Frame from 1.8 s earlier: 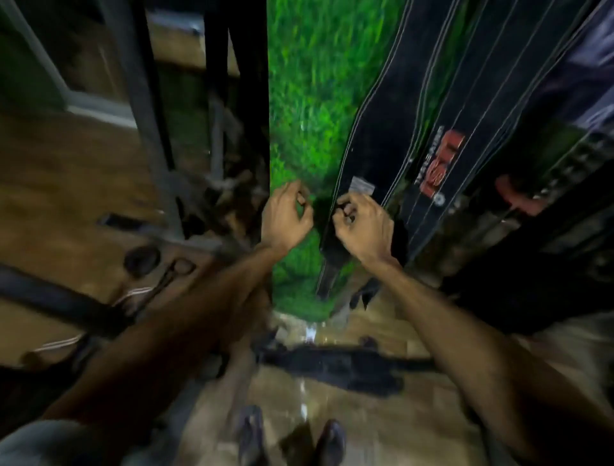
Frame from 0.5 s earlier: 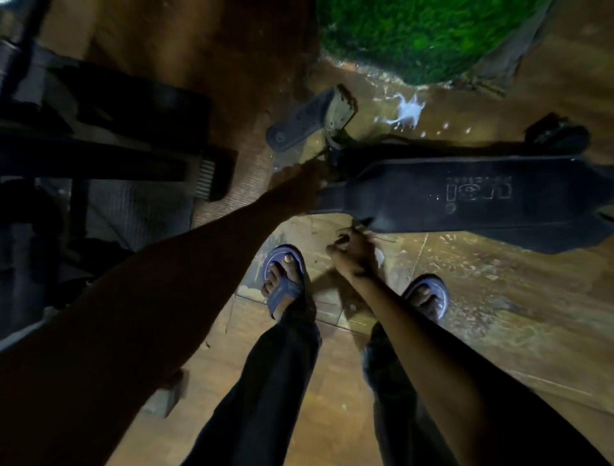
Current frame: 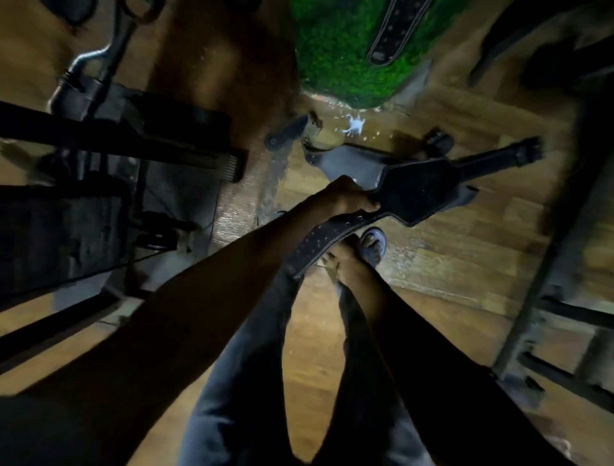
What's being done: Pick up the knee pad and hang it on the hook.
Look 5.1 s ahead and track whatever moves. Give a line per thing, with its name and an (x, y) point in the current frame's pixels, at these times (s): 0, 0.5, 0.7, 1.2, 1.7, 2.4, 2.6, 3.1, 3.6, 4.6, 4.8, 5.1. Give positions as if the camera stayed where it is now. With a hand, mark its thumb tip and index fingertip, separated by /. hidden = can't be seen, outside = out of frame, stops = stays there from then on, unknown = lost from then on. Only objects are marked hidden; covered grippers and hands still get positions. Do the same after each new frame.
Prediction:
black leather weightlifting belt: hidden (328, 245) (273, 266) hidden hidden hidden hidden hidden hidden hidden hidden hidden

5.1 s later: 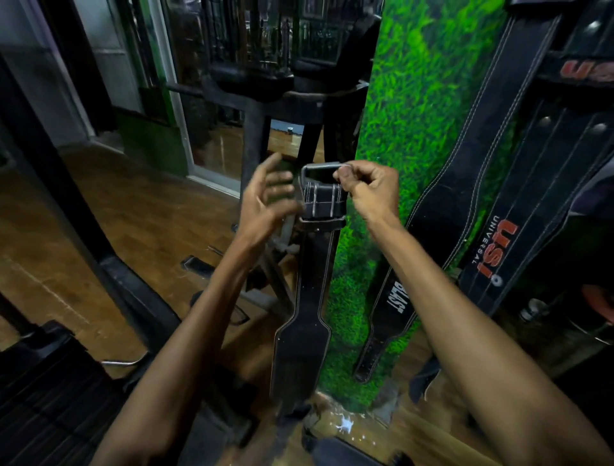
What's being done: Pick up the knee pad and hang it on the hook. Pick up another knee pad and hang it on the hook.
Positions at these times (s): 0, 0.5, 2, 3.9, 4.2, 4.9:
black leather weightlifting belt: (300, 356) (338, 289) (376, 258) stops
black leather weightlifting belt with white spot: (343, 454) (343, 454) (343, 454) hidden hidden outside
left hand: (306, 207)/(289, 165) (384, 43)/(380, 54) (359, 194)/(359, 175) unknown
right hand: (339, 171)/(336, 174) (414, 59)/(418, 37) (394, 190)/(394, 182) outside unknown

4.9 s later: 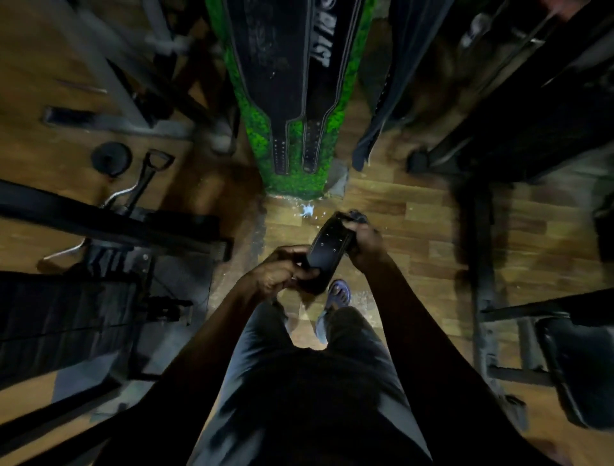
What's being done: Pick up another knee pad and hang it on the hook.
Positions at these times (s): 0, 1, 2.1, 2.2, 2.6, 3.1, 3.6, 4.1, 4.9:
black leather weightlifting belt with white spot: (331, 245) (374, 219) (187, 281) (111, 297) (4, 254) outside outside outside hidden
left hand: (316, 270)/(314, 262) (368, 235)/(392, 234) (215, 278)/(227, 248) (115, 216)/(153, 206) (126, 233)/(147, 192) (95, 173)/(92, 152) (44, 104)/(61, 115) outside/(24, 65) outside
right hand: (339, 223)/(338, 223) (417, 171)/(396, 223) (253, 240)/(256, 200) (237, 253)/(227, 213) (132, 122)/(141, 98) (2, 50)/(57, 81) (81, 129)/(89, 119) (102, 84)/(86, 49) (13, 65)/outside

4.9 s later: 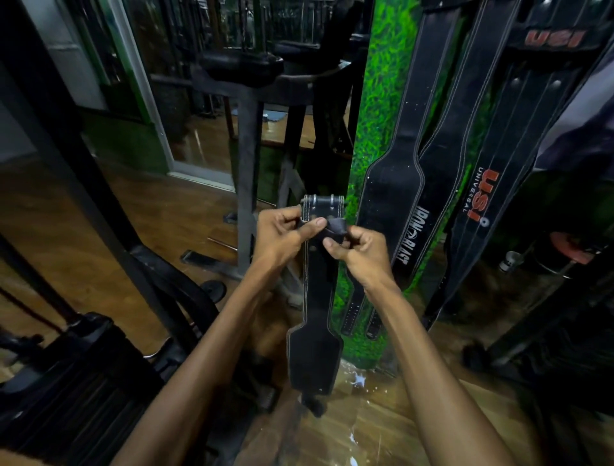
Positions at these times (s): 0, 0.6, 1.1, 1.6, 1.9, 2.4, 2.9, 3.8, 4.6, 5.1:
black leather weightlifting belt with white spot: (314, 356) (300, 342) (296, 355) (287, 342) (296, 310) (339, 229) (365, 182) (356, 221) (349, 273) (365, 289)
left hand: (322, 220)/(315, 224) (323, 224)/(298, 240) (320, 227)/(295, 239) (284, 202)/(284, 193) (302, 128)/(305, 129) outside outside (383, 85)/(382, 97) (350, 198)/(350, 193) (359, 224)/(351, 255)
right hand: (325, 246)/(326, 230) (390, 162)/(351, 191) (337, 191)/(328, 212) (331, 169)/(332, 167) (339, 117)/(337, 122) outside outside (388, 111)/(391, 123) (373, 200)/(380, 196) (385, 247)/(389, 244)

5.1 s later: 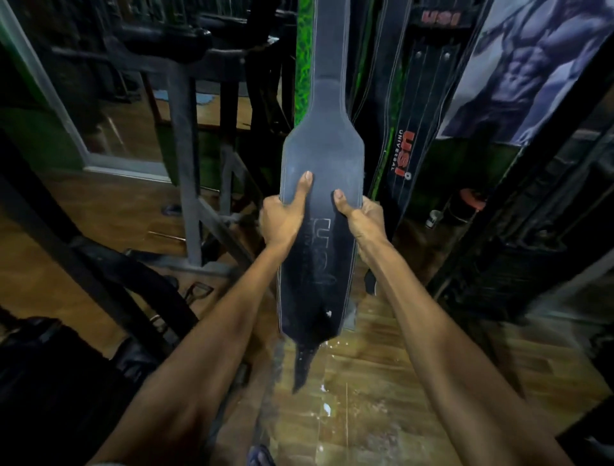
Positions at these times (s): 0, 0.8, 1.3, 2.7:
black leather weightlifting belt with white spot: (320, 235) (342, 261) (350, 257) (353, 226)
left hand: (309, 175)/(305, 206) (333, 267)/(318, 291) (343, 322)/(327, 330) (343, 361)/(343, 364)
right hand: (333, 194)/(335, 193) (356, 276)/(355, 273) (362, 335)/(363, 325) (380, 361)/(380, 357)

